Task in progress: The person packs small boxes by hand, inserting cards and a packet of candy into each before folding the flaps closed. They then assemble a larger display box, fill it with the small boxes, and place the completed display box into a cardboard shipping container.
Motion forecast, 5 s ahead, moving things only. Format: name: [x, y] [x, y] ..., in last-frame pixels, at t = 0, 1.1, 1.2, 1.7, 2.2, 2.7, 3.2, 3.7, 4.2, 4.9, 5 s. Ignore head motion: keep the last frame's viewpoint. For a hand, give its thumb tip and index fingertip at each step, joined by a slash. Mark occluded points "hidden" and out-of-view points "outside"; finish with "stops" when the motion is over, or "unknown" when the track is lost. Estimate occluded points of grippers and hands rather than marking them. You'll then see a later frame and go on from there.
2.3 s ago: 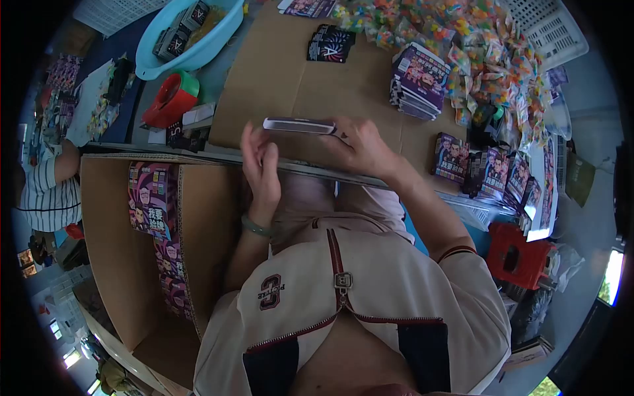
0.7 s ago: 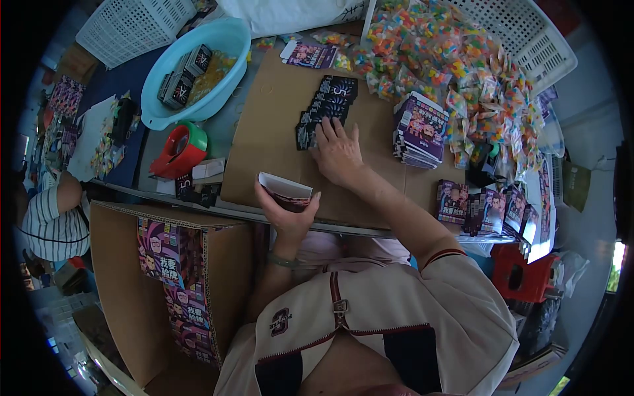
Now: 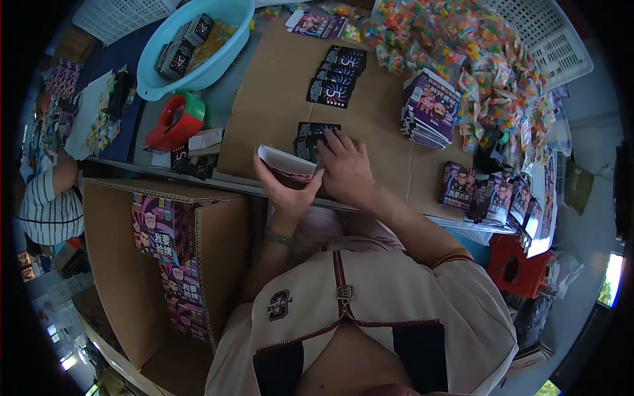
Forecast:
small purple card box: [288, 167] [291, 179] [292, 180] [292, 179] [294, 178] [316, 170] [324, 177] [321, 182] [326, 185] [432, 181] [458, 176]
bunch of black playing cards: [314, 141] [316, 142] [316, 142] [316, 142] [316, 167] hidden hidden hidden hidden hidden hidden
left hand: [320, 171]/[257, 150] [325, 184]/[268, 158] [325, 184]/[266, 158] [324, 183]/[268, 158] [331, 189]/[269, 158] [341, 173]/[288, 151] [318, 184]/[297, 171] [300, 182]/[297, 171] [309, 182]/[314, 170] [419, 174]/[418, 167] [435, 141]/[428, 126]
right hand: [324, 166]/[322, 141] [337, 95]/[336, 79] [338, 94]/[337, 79] [336, 99]/[332, 88] [333, 177]/[331, 149] [333, 170]/[307, 156] [340, 181]/[343, 169] [349, 183]/[347, 172] [344, 182]/[339, 172] [427, 188]/[447, 161] [453, 177]/[473, 159]

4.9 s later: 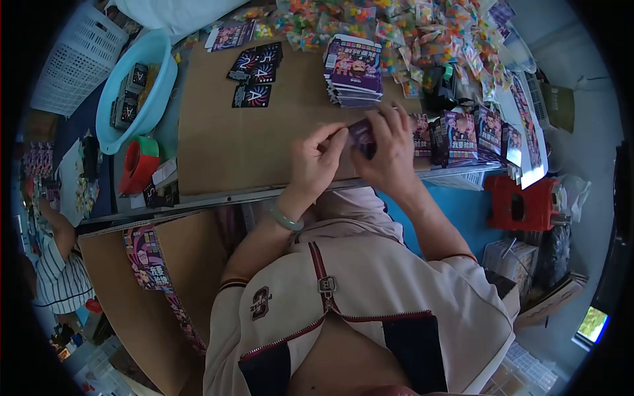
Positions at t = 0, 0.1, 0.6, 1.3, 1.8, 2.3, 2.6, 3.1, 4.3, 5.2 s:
small purple card box: [364, 137] [399, 123] [405, 127] [411, 131] stops
small purple card box: [355, 63] [355, 63] [357, 64] [283, 152] [288, 172] [302, 187] [313, 213] [315, 221] [252, 174] [238, 166]
bunch of black playing cards: [259, 60] [259, 60] [259, 60] [259, 60] [259, 60] [259, 60] [259, 60] [259, 60] [259, 60] [246, 69]
left hand: [344, 134]/[344, 128] [348, 96]/[339, 85] [341, 60]/[332, 54] [279, 152]/[258, 131] [277, 168]/[265, 152] [282, 192]/[271, 170] [286, 205]/[287, 199] [291, 208]/[291, 202] [227, 179]/[231, 171] [263, 162]/[207, 161]
right hand: [360, 146]/[368, 111] [392, 126]/[407, 101] [385, 90]/[401, 60] [284, 133]/[288, 129] [287, 159]/[289, 149] [309, 168]/[319, 145] [317, 194]/[319, 187] [324, 200]/[326, 198] [273, 176]/[256, 164] [258, 72]/[239, 57]

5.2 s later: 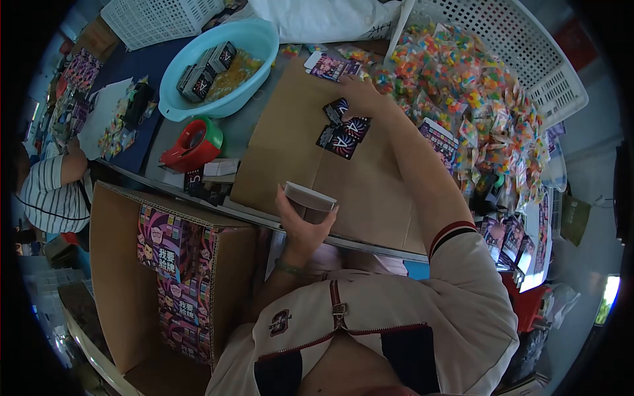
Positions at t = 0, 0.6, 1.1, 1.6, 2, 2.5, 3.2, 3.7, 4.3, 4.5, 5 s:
small purple card box: [309, 203] [311, 202] [311, 202] [311, 202] [311, 202] [311, 198] [297, 212] [313, 213] [307, 230] stops
packet of colorful candy: hidden hidden hidden [338, 152] [338, 152] [341, 161] [346, 174] [331, 202] [329, 210] stops
bunch of black playing cards: [339, 140] [339, 140] [339, 140] [339, 140] [339, 140] [317, 171] [325, 158] [325, 193] [327, 186] [323, 187] [321, 187]
bunch of black playing cards: [341, 110] [357, 106] stops
left hand: [334, 209]/[282, 185] [334, 209]/[280, 183] [333, 209]/[281, 184] [334, 208]/[283, 184] [333, 208]/[283, 184] [333, 207]/[284, 182] [328, 222]/[274, 192] [331, 230]/[288, 192] [331, 237]/[282, 206] stops
right hand: [350, 118]/[337, 95] [396, 103]/[397, 100] [339, 154]/[335, 152] [357, 113]/[372, 103] [365, 108]/[371, 100] [323, 178]/[325, 158] [341, 155]/[337, 141] [343, 203]/[338, 183] [349, 190]/[335, 171] [343, 197]/[326, 173] [341, 191]/[329, 161]

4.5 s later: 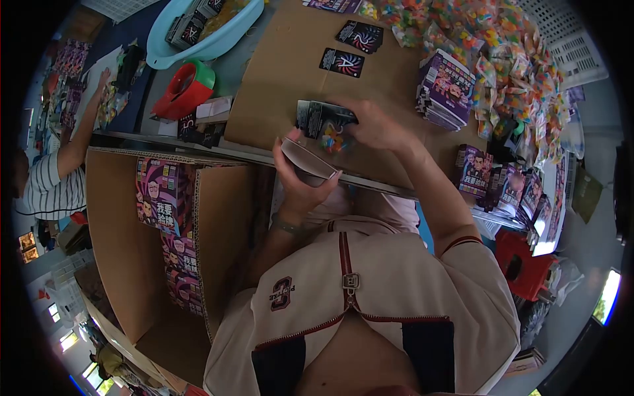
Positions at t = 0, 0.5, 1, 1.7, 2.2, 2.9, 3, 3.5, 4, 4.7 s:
small purple card box: [309, 163] [308, 164] [308, 165] [307, 164] [308, 164] [310, 166] [312, 174] [314, 180] stops
packet of colorful candy: [333, 140] [333, 140] [333, 140] [333, 140] [333, 140] [322, 141] [322, 149] [330, 155] stops
black ace playing card: [342, 62] [342, 62] [342, 62] [339, 81] [345, 101] [333, 113] [333, 113] [333, 113] hidden hidden
left hand: [336, 173]/[277, 135] [335, 174]/[277, 138] [335, 174]/[277, 137] [335, 174]/[279, 135] [336, 174]/[280, 138] [339, 178]/[289, 139] [340, 185]/[290, 147] [341, 191]/[294, 153] stops
right hand: [348, 128]/[328, 102] [345, 121]/[330, 88] [347, 123]/[336, 84] [355, 89]/[359, 73] [360, 109]/[357, 97] [332, 158]/[333, 142] [338, 167]/[336, 151] [345, 142]/[350, 125] [339, 116]/[346, 100] [369, 113]/[359, 85]

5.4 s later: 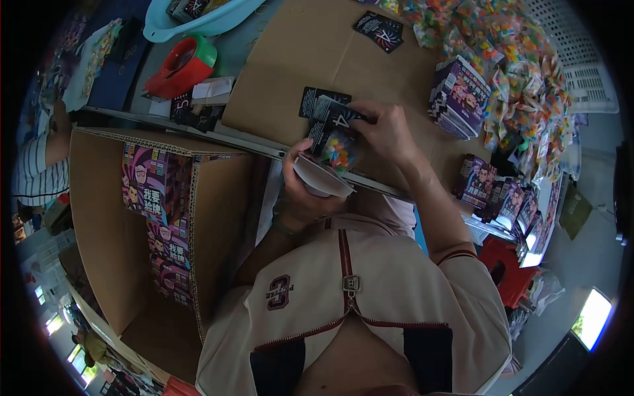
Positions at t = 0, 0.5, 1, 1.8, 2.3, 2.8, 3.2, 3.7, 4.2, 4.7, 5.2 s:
small purple card box: [321, 177] [321, 177] [321, 176] [324, 167] [312, 154] [311, 163] [315, 159] [310, 165] [310, 167] [342, 141] [344, 144]
packet of colorful candy: [339, 152] [339, 152] [339, 152] [341, 146] [340, 130] hidden hidden hidden hidden hidden hidden
bunch of black playing cards: [331, 116] [325, 119] [333, 117] [334, 114] [331, 109] [332, 119] [327, 114] [329, 135] [326, 138] [348, 143] [371, 148]
left hand: [347, 189]/[294, 143] [351, 192]/[290, 147] [352, 191]/[307, 147] [351, 179]/[302, 136] [340, 162]/[279, 123] [340, 171]/[275, 136] [342, 167]/[284, 132] [335, 175]/[272, 138] [338, 173]/[275, 142] [349, 168]/[320, 111] [353, 170]/[320, 112]
right hand: [351, 124]/[350, 108] [340, 115]/[345, 101] [365, 106]/[367, 92] [350, 139]/[349, 134] [353, 105]/[350, 100] [351, 134]/[347, 115] [338, 132]/[350, 79] [336, 152]/[345, 128] [335, 154]/[342, 130] [364, 162]/[358, 127] [370, 150]/[375, 125]

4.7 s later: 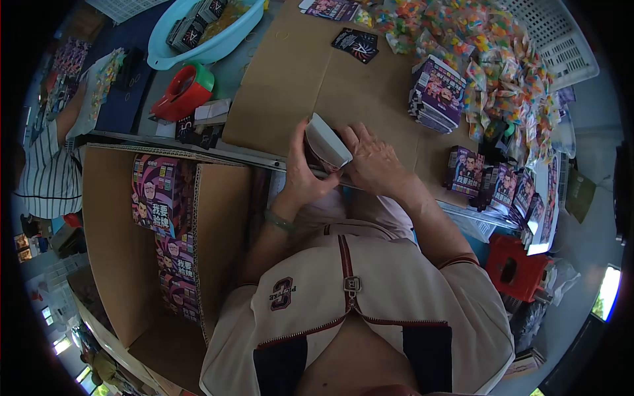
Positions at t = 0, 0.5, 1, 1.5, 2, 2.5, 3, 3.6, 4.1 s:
small purple card box: [327, 145] [330, 147] [323, 146] [323, 156] [335, 150] [344, 142] [351, 149] [353, 152] [451, 168]
bunch of black playing cards: [333, 146] [354, 148] [366, 122] [321, 138] [334, 141] [333, 138] hidden hidden hidden
left hand: [337, 169]/[304, 119] [340, 170]/[305, 120] [346, 158]/[295, 122] [349, 158]/[306, 128] [325, 154]/[309, 140] [315, 144]/[314, 135] [317, 146]/[315, 138] [322, 146]/[325, 135] [432, 143]/[434, 137]
right hand: [350, 162]/[340, 130] [354, 151]/[355, 127] [383, 134]/[382, 108] [334, 143]/[316, 117] [353, 151]/[357, 139] [348, 152]/[348, 136] [359, 154]/[363, 143] [355, 155]/[353, 144] [426, 165]/[451, 134]

